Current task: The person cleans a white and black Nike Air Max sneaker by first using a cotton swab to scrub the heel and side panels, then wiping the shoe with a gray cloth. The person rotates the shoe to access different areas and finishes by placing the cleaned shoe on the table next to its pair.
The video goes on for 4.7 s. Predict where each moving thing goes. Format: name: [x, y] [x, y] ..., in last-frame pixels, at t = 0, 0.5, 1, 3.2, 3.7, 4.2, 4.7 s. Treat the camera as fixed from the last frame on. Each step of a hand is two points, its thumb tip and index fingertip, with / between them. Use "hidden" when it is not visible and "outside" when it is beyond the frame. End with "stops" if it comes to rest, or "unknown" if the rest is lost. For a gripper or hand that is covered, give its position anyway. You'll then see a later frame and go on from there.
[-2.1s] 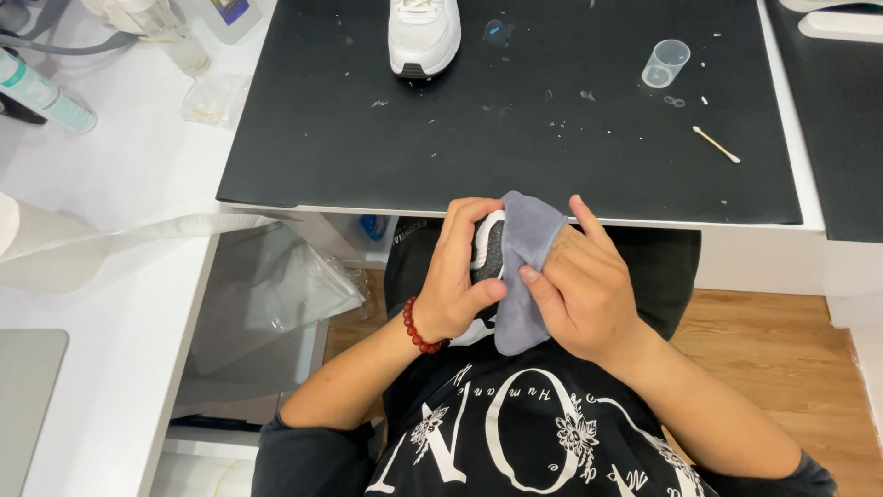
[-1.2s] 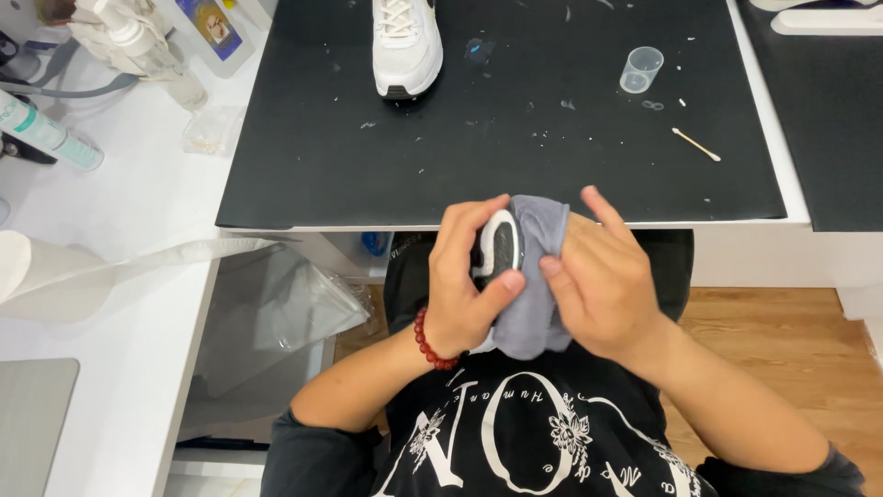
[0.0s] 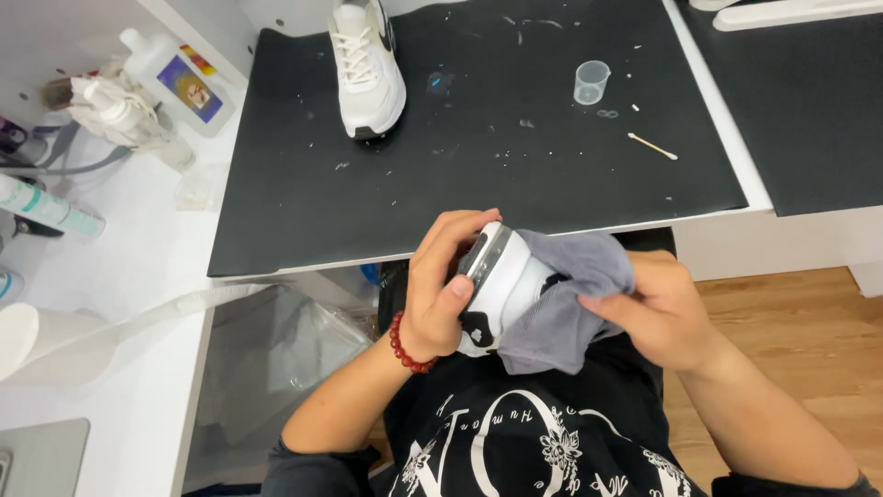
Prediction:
white and black Nike sneaker: [499, 287] [502, 253] [374, 308] hidden [534, 370] [541, 335] [499, 351]
gray cloth: [568, 297] [563, 230] [437, 246] hidden [499, 385] [581, 359] [596, 348]
left hand: [470, 288]/[492, 219] [479, 203]/[484, 149] [306, 282]/[295, 234] outside outside outside [472, 387]/[436, 305]
right hand: [588, 298]/[572, 283] [557, 297]/[554, 268] [477, 284]/[444, 242] unknown

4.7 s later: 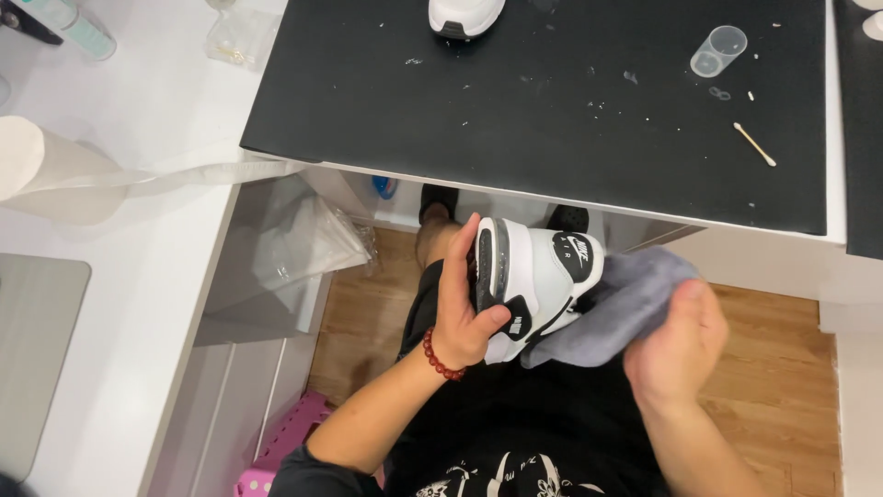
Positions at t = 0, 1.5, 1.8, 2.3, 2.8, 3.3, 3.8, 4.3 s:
white and black Nike sneaker: [535, 287] [512, 342] [553, 300] [538, 260] [508, 306] [490, 386] [486, 377] [495, 369]
gray cloth: [621, 306] [605, 350] [604, 317] [571, 314] [719, 354] [552, 315] [615, 383] [631, 361]
left hand: [503, 316]/[473, 221] [604, 385]/[584, 301] [592, 346]/[558, 262] [543, 294]/[487, 220] [446, 258]/[507, 232] [447, 320]/[505, 317] [440, 307]/[522, 325] [465, 309]/[539, 329]
right hand: [691, 287]/[656, 275] [622, 310]/[578, 274] [619, 317]/[592, 284] [560, 356]/[562, 327] [651, 423]/[640, 389] [542, 358]/[543, 328] [572, 411]/[570, 376] [593, 364]/[580, 313]

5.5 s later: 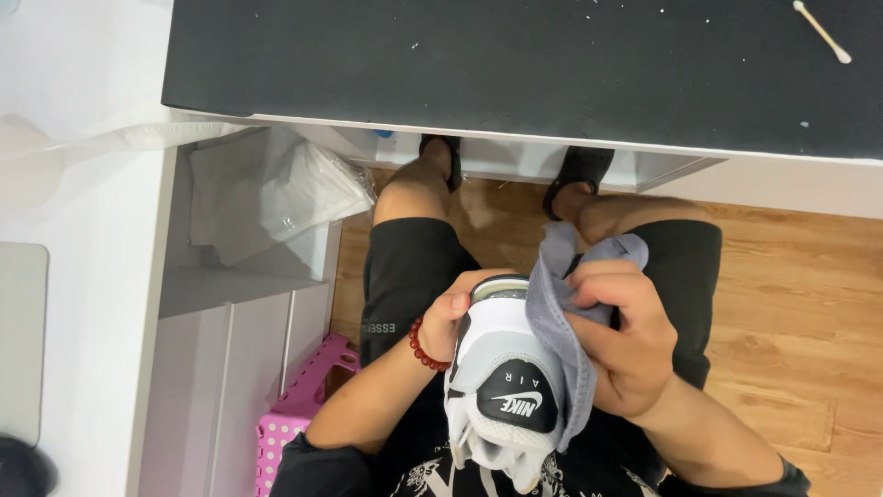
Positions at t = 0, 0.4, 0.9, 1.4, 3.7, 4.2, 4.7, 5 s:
white and black Nike sneaker: [508, 380] [479, 353] [439, 361] [436, 428] [453, 81] outside [578, 50] [576, 229]
gray cloth: [568, 318] [537, 349] [488, 433] [464, 467] outside stops
left hand: [461, 298]/[534, 298] [429, 279]/[488, 264] [360, 297]/[450, 272] [315, 424]/[408, 313] [244, 42]/outside [171, 16]/outside [285, 208]/[321, 74] [399, 214]/[471, 166]
right hand: [544, 340]/[551, 313] [522, 361]/[538, 333] [488, 377]/[492, 348] [458, 348]/[436, 292] unknown

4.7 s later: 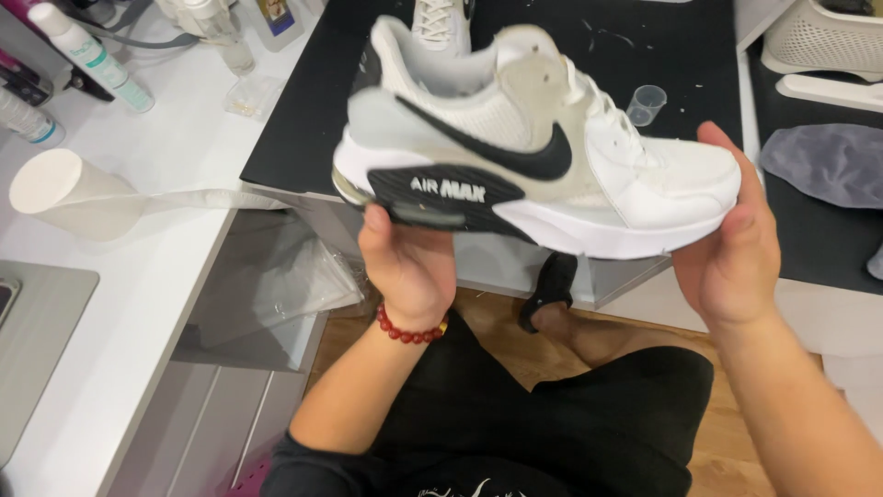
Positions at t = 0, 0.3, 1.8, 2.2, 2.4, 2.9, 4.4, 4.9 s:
white and black Nike sneaker: [531, 152] [542, 285] [553, 267] [504, 256] [489, 135] [518, 108] [559, 90] [558, 95]
cotton swab: [678, 162] [678, 162] [678, 162] [678, 162] [678, 162] [678, 162] [671, 79] [684, 82]
left hand: [364, 217]/[394, 157] [414, 269]/[468, 246] [477, 365]/[485, 285] [456, 314]/[460, 248] [457, 185]/[457, 141] [475, 141]/[484, 119] [541, 117]/[530, 87] [521, 110]/[527, 101]
right hand: [741, 219]/[694, 140] [704, 311]/[688, 244] [610, 304]/[580, 276] [564, 301]/[532, 291] [505, 317]/[500, 312] [508, 275]/[504, 268] [679, 126]/[676, 130] [695, 117]/[697, 114]

